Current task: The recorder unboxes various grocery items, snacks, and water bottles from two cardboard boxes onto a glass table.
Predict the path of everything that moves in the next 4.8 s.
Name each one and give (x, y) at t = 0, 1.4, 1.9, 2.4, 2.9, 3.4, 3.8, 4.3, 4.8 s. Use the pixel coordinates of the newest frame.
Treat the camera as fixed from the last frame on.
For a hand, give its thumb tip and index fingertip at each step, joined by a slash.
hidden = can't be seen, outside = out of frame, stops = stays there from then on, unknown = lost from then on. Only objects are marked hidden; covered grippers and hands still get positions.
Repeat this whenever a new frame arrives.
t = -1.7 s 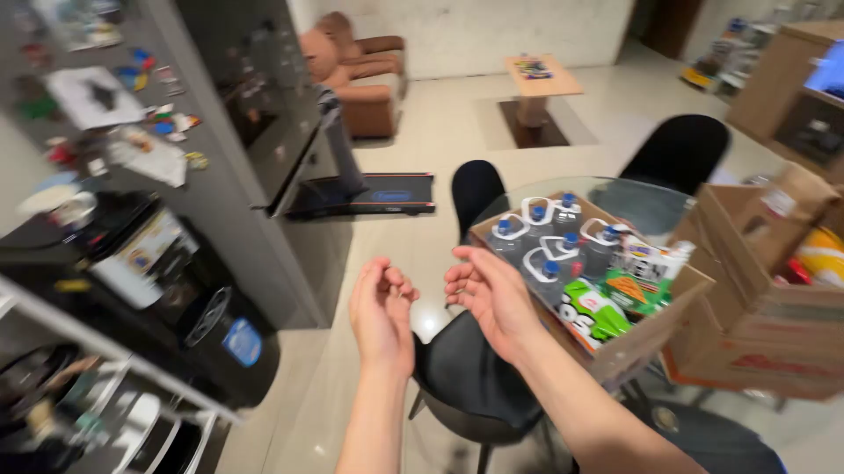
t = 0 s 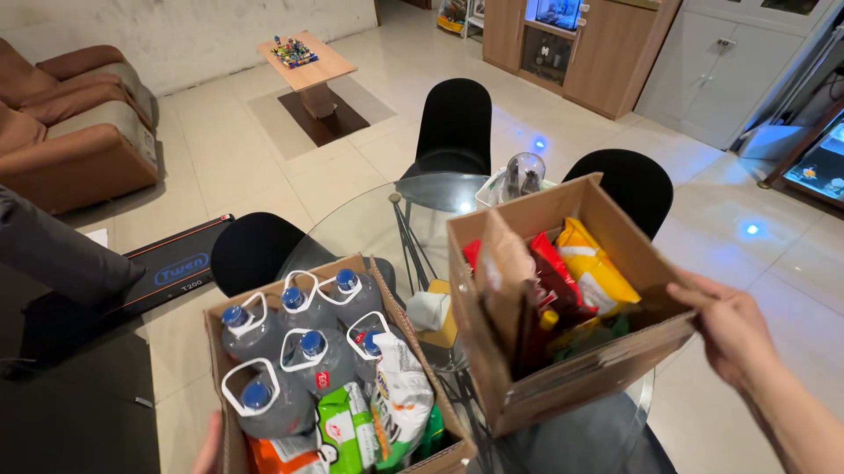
tall open cardboard box: (570, 305) (489, 318) stops
cardboard box of water bottles: (330, 382) (285, 326) stops
baguette in brown paper bag: (505, 283) (505, 283) (394, 280) (376, 162) (400, 53) (541, 125) (509, 228) (488, 242) (591, 257)
left hand: (226, 444)/(223, 410) (245, 389)/(220, 342) (408, 382)/(354, 274) (403, 286)/(391, 186) (491, 131)/(469, 96) (483, 223)/(469, 203) (475, 247)/(457, 259) (453, 237)/(452, 228) (424, 326)/(438, 286)
right hand: (675, 287)/(670, 270) (413, 319)/(459, 227) (361, 288)/(370, 205) (344, 101)/(329, 30) (514, 249)/(509, 153) (605, 209)/(603, 162) (551, 277)/(546, 251) (557, 284)/(556, 272) (539, 247)/(534, 225)

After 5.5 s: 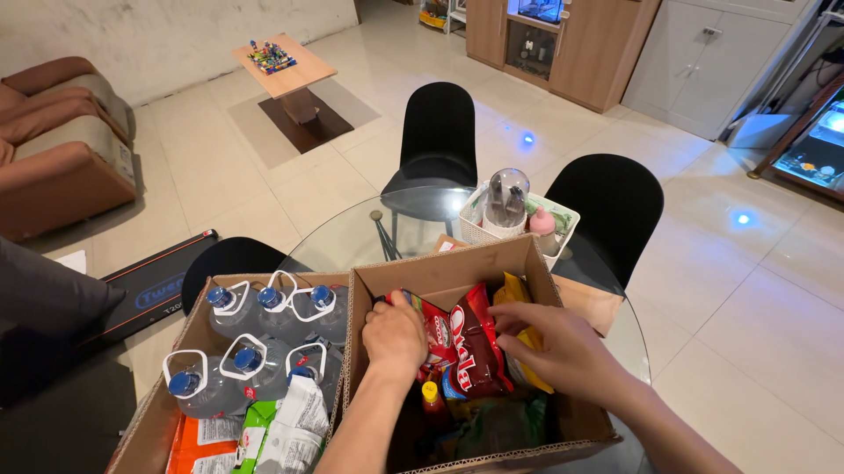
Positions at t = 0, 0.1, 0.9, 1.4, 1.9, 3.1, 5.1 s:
red cocoa box: (433, 329) (433, 327) (435, 270) (633, 269) (574, 371) (592, 375) (592, 375)
yellow and white snack bag: (520, 329) (520, 329) (520, 329) (520, 329) (520, 339) (461, 318) (494, 271)
left hand: (419, 320)/(393, 307) (422, 318)/(396, 304) (408, 294)/(351, 231) (513, 466)/(487, 376) (515, 395)/(527, 383) (427, 258)/(434, 234) unknown
right hand: (502, 341)/(489, 306) (499, 342)/(487, 308) (500, 355)/(497, 328) (652, 297)/(638, 276) (582, 391)/(597, 377) (461, 392)/(511, 280) (511, 312)/(524, 272)

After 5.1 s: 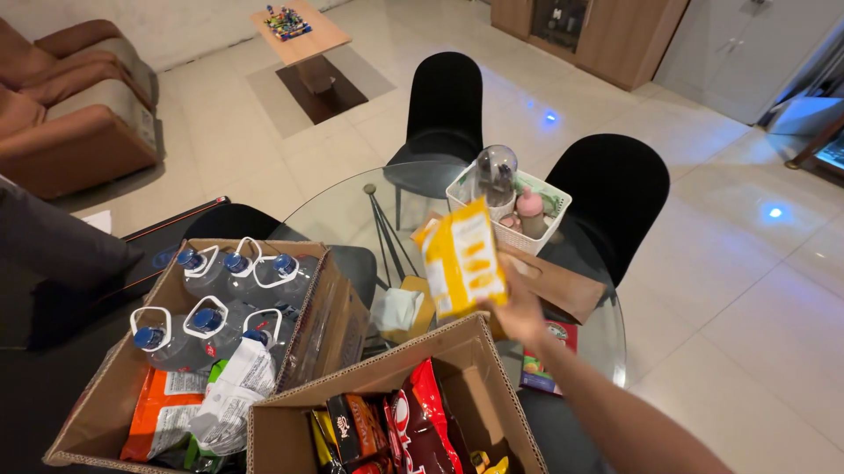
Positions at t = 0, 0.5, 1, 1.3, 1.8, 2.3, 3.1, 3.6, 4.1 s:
yellow and white snack bag: (462, 258) (450, 294) (398, 311) stops
red Qtela chips bag: (422, 424) (422, 424) (417, 439) (415, 435) outside (270, 282) (422, 275) (422, 286) (422, 286)
right hand: (479, 299)/(496, 261) (483, 318)/(498, 287) (418, 423)/(459, 406) (436, 422)/(452, 414) outside/(398, 467) (436, 328)/(431, 214) (438, 286)/(440, 270) (471, 278)/(478, 259) (451, 448)/(408, 348)

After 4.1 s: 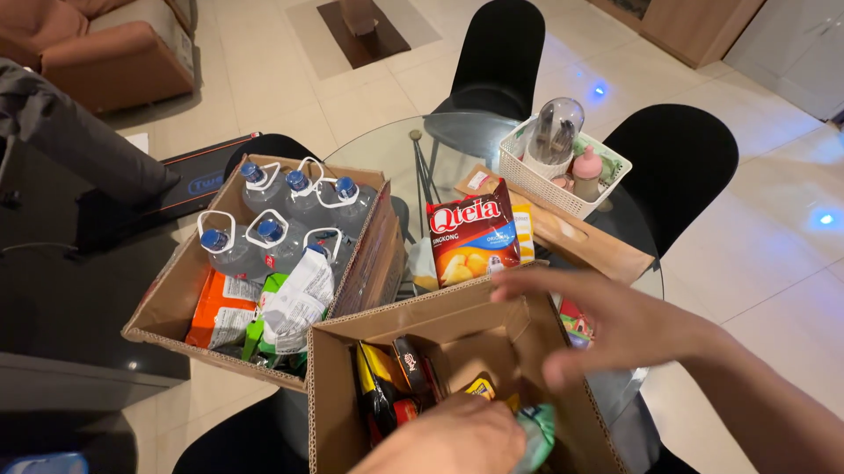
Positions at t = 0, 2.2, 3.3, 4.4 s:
tall open cardboard box: (455, 395) (441, 418) (491, 407) (491, 407)
green Kara pouch: hidden (608, 355) (658, 398) (658, 398)
bunch of yellow sachets: (480, 388) (480, 388) (521, 434) (633, 288)
right hand: (545, 372)/(499, 279) (597, 347)/(592, 354) (660, 367)/(650, 351) (642, 316)/(617, 278)

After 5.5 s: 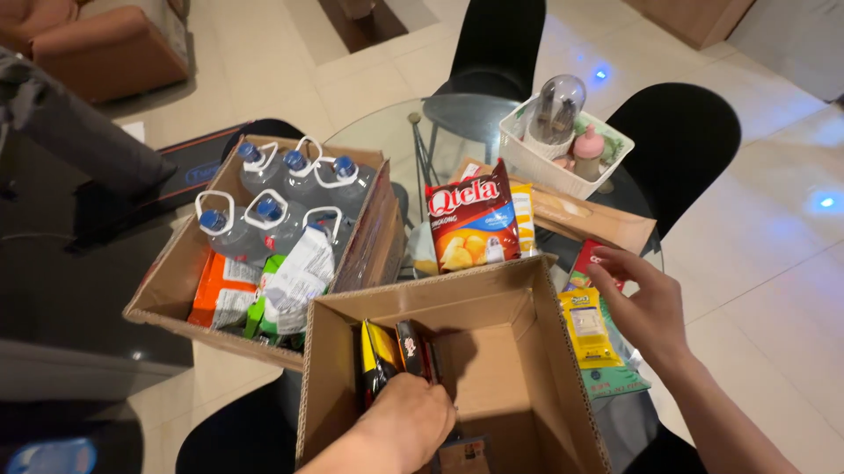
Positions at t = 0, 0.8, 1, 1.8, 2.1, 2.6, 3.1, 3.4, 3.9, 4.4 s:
red sauce bottle with yellow cap: hidden (632, 188) (597, 211) (560, 260) (584, 249) stops
orange and black snack box: (413, 350) (413, 350) (413, 350) hidden hidden (480, 338) (617, 268) (574, 321) (594, 340) (594, 340)
red KitKat packs: (439, 377) (439, 377) (439, 377) (439, 377) (439, 377) (439, 377) (439, 377) (439, 377) (482, 377) (810, 307)
left hand: (428, 427)/(421, 427) (435, 350)/(420, 271) (375, 380)/(366, 341) (401, 359)/(407, 351) (406, 359)/(405, 361) (438, 338)/(435, 319) (473, 351)/(471, 344) (472, 354)/(484, 339) (465, 359)/(472, 349) (551, 324)/(558, 296)
right hand: (593, 271)/(603, 252) (594, 214)/(604, 206) (577, 220)/(591, 212) (543, 274)/(564, 259) (593, 279)/(609, 254) (532, 342)/(534, 265) (631, 285)/(619, 263) (580, 323)/(589, 307) (592, 313)/(600, 299) (587, 306)/(568, 271)

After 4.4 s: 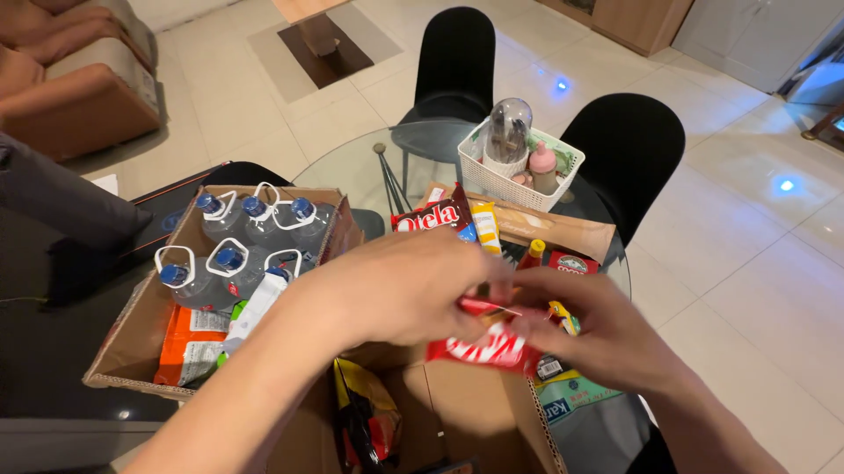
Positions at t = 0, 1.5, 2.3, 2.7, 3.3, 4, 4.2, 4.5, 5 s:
red KitKat packs: (488, 340) (517, 332) (517, 332) (517, 332) (517, 332) (517, 332) (517, 332) hidden hidden
black and yellow chips bag: (365, 415) (415, 372) (431, 206) (434, 232) (384, 302) stops
light blue and orange cheese pack: outside outside outside outside outside (465, 335) (549, 272) (545, 325) (537, 324)
dark blue MEG cheese pack: hidden hidden outside outside outside outside outside outside (445, 408)
left hand: (478, 341)/(486, 312) (349, 371)/(344, 344) (440, 420)/(425, 397) (454, 468)/(451, 441) outside/(456, 467) (444, 345)/(440, 329) (460, 353)/(428, 375) (502, 425)/(477, 412) outside
right hand: (520, 318)/(503, 285) (492, 398)/(470, 296) (459, 239)/(458, 218) (454, 266)/(475, 243) (477, 227)/(483, 201) (479, 356)/(465, 292) (560, 275)/(556, 245) (547, 323)/(557, 309) (545, 296)/(563, 273)

